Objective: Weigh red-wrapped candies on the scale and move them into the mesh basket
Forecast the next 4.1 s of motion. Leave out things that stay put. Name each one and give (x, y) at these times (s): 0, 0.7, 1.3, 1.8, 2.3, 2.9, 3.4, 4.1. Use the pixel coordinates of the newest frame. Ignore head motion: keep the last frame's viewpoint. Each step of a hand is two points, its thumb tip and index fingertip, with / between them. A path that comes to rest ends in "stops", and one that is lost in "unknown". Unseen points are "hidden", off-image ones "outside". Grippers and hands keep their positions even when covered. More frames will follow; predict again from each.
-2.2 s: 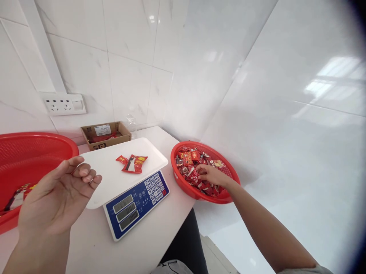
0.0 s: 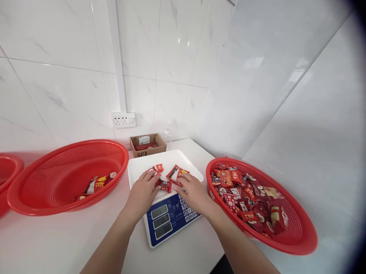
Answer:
slim orange-red candy: hidden hidden hidden hidden hidden hidden (240, 211) (171, 175)
left hand: (158, 185)/(161, 177) (162, 187)/(166, 183) (144, 169)/(146, 167) (120, 165)/(122, 164) (129, 166)/(130, 165) (135, 167)/(136, 167) (138, 169)/(139, 169) (141, 174)/(143, 172)
right hand: (174, 187)/(173, 183) (174, 180)/(165, 175) (226, 196)/(220, 196) (243, 221)/(232, 215) (241, 225)/(228, 221) (236, 215)/(230, 216) (239, 213)/(236, 209) (176, 171)/(175, 163)

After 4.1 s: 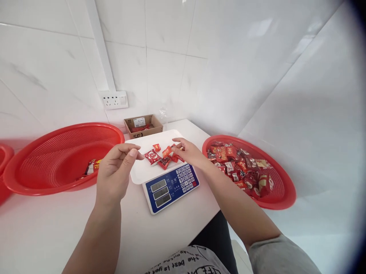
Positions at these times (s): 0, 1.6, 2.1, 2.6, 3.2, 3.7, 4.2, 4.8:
small red candy: hidden hidden hidden hidden (183, 177) (167, 143) (166, 149) (166, 149)
red candy packet with white label: hidden hidden hidden hidden (193, 199) (186, 220) stops
small red candy with white lettering: hidden hidden hidden hidden (195, 185) (187, 206) stops
left hand: (135, 150)/(138, 148) (142, 152)/(145, 151) (144, 153)/(147, 151) (146, 154)/(149, 152) (182, 175)/(188, 175) (165, 143)/(170, 140) (166, 143)/(167, 141) (170, 150)/(171, 152)
right hand: (172, 149)/(171, 142) (234, 188)/(222, 187) unknown

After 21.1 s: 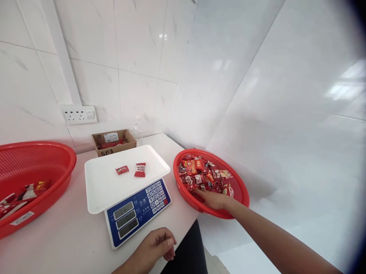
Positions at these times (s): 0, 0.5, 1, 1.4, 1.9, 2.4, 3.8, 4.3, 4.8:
left hand: (175, 239)/(174, 247) (167, 233)/(170, 241) (168, 235)/(170, 244) (168, 238)/(169, 246) (168, 240)/(170, 246) (168, 237)/(170, 244) (168, 239)/(170, 245) (165, 235)/(169, 242) (166, 233)/(169, 241)
right hand: (199, 204)/(192, 193) (193, 199)/(186, 181) (188, 194)/(191, 195) (185, 193)/(182, 187) (190, 196)/(182, 188) (194, 198)/(194, 196) (192, 197)/(184, 191) (196, 177)/(195, 179) (205, 168)/(210, 180)

